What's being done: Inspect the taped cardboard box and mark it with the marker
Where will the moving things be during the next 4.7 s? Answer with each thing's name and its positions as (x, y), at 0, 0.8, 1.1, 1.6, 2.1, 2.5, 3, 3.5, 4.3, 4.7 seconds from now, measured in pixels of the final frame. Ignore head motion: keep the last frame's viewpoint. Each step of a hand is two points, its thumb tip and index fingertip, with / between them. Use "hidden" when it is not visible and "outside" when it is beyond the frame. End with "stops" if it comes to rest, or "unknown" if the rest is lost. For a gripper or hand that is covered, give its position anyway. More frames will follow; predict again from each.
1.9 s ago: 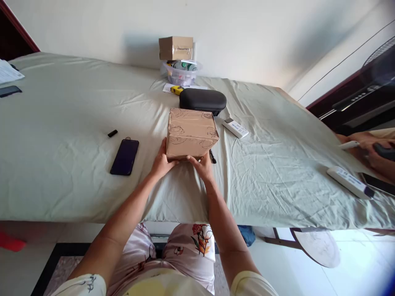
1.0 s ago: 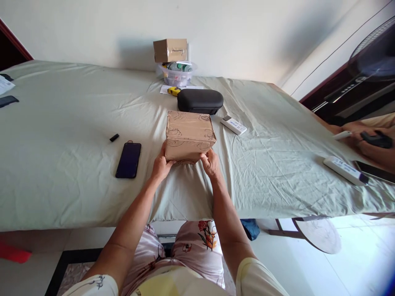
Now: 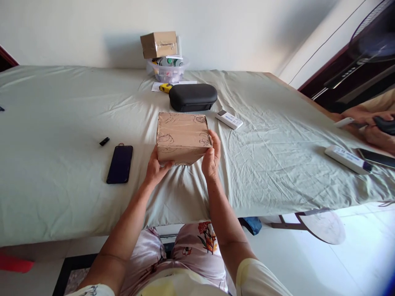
taped cardboard box with marker scribbles: (183, 138) (176, 136) (174, 136) (171, 135) (172, 137) (175, 138) (176, 140) (177, 140) (177, 137) (163, 134)
left hand: (173, 160)/(163, 146) (160, 154)/(157, 142) (157, 154)/(157, 142) (155, 153)/(154, 141) (160, 156)/(148, 141) (161, 157)/(138, 136) (164, 156)/(151, 135) (146, 149)/(155, 138) (167, 156)/(152, 137) (156, 155)/(139, 134)
right hand: (211, 149)/(206, 129) (187, 154)/(190, 138) (177, 160)/(185, 140) (178, 163)/(183, 143) (178, 160)/(184, 144) (187, 157)/(196, 134) (192, 154)/(203, 131) (197, 152)/(194, 137) (194, 152)/(204, 131) (175, 165)/(175, 150)

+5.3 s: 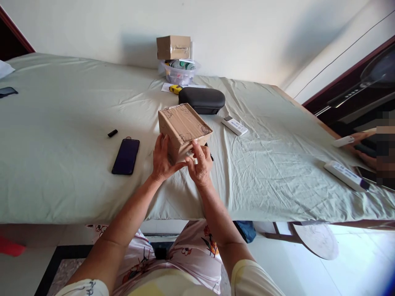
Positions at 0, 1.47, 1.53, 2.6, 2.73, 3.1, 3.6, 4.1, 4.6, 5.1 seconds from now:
taped cardboard box with marker scribbles: (184, 132) (186, 132) (183, 132) (175, 133) (175, 132) (176, 131) (176, 131) (178, 135) (177, 133) (181, 134)
left hand: (186, 165)/(166, 135) (179, 153)/(167, 138) (178, 152)/(166, 138) unknown
right hand: (187, 157)/(192, 137) (200, 147)/(197, 150) (198, 147)/(195, 149) (181, 156)/(181, 151) (180, 157)/(183, 150) (180, 156)/(183, 150) (188, 152)/(186, 149) (200, 148)/(197, 146) (198, 152)/(196, 143) (190, 155)/(189, 144)

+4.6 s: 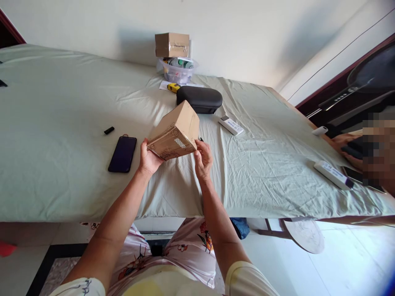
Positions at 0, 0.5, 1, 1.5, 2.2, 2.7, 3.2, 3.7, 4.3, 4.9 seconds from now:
taped cardboard box with marker scribbles: (175, 132) (179, 132) (184, 131) (187, 133) (186, 141) (177, 142) (170, 134) (179, 137) (178, 138) (174, 138)
left hand: (146, 136)/(165, 133) (161, 144)/(154, 132) (187, 160)/(153, 133) (184, 160)/(161, 131) (168, 157)/(157, 128) (151, 142)/(148, 126) (141, 135)/(146, 130) (166, 144)/(155, 136) (175, 149)/(159, 139) (166, 145)/(155, 133)
right hand: (195, 151)/(193, 141) (187, 153)/(186, 142) (180, 157)/(182, 150) (185, 155)/(188, 147) (217, 143)/(219, 141) (208, 143)/(203, 145) (201, 146)/(199, 142) (204, 144)/(205, 142) (185, 148)/(203, 141) (192, 149)/(192, 148)

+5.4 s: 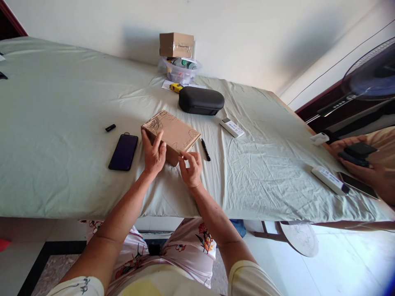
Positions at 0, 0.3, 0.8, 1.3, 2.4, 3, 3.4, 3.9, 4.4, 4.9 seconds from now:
taped cardboard box with marker scribbles: (171, 136) (177, 133) (179, 133) (180, 134) (175, 131) (180, 131) (178, 131) (180, 129) (171, 130) (183, 132)
left hand: (166, 144)/(162, 132) (174, 150)/(171, 136) (179, 153)/(173, 139) (175, 152)/(174, 141) (161, 142)/(162, 133) (177, 151)/(160, 132) (175, 150)/(156, 133) (160, 142)/(159, 132) (161, 145)/(165, 137) (177, 154)/(184, 143)
right hand: (180, 157)/(179, 152) (176, 157)/(171, 151) (187, 150)/(185, 146) (209, 144)/(206, 144) (190, 152)/(191, 150) (188, 149)/(194, 153) (184, 150)/(192, 153) (190, 151)/(189, 156) (169, 165)/(174, 172) (190, 152)/(205, 139)

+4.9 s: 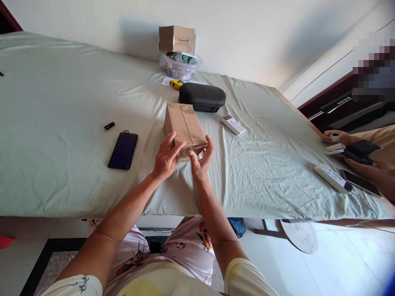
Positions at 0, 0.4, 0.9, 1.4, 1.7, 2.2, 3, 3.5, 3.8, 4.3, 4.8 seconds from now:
taped cardboard box with marker scribbles: (184, 130) (184, 129) (182, 132) (181, 131) (183, 132) (186, 141) (181, 142) (173, 136) (179, 132) (179, 137) (178, 136)
left hand: (177, 152)/(184, 141) (177, 153)/(185, 144) (166, 148)/(172, 139) (184, 159)/(160, 128) (184, 157)/(164, 131) (172, 155)/(162, 129) (157, 147)/(152, 125) (137, 139)/(136, 120) (154, 140)/(151, 121) (167, 141)/(152, 128) (177, 148)/(158, 135)
right hand: (190, 150)/(206, 137) (195, 147)/(200, 141) (199, 150)/(194, 144) (187, 155)/(183, 147) (187, 154)/(180, 147) (208, 146)/(207, 136) (207, 145)/(209, 136) (209, 143)/(204, 144) (214, 142)/(211, 150) (201, 144)/(208, 140) (183, 146)/(207, 139)

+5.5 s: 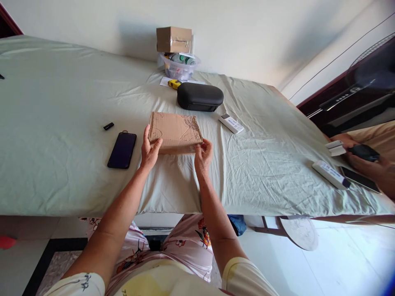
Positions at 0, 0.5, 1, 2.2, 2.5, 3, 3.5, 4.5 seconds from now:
taped cardboard box with marker scribbles: (175, 132) (175, 131) (177, 129) (173, 132) (169, 128) (162, 119) (175, 122) (181, 124)
left hand: (161, 139)/(149, 124) (158, 137)/(150, 131) (164, 146)/(153, 141) (160, 142)/(144, 130) (155, 142)/(139, 128) (159, 140)/(141, 122) (180, 153)/(151, 127) (182, 154)/(156, 129)
right hand: (197, 145)/(200, 140) (192, 153)/(193, 144) (191, 150)/(194, 146) (198, 145)/(209, 134) (190, 146)/(198, 136) (176, 152)/(178, 156) (176, 153)/(177, 160) (178, 150)/(177, 161)

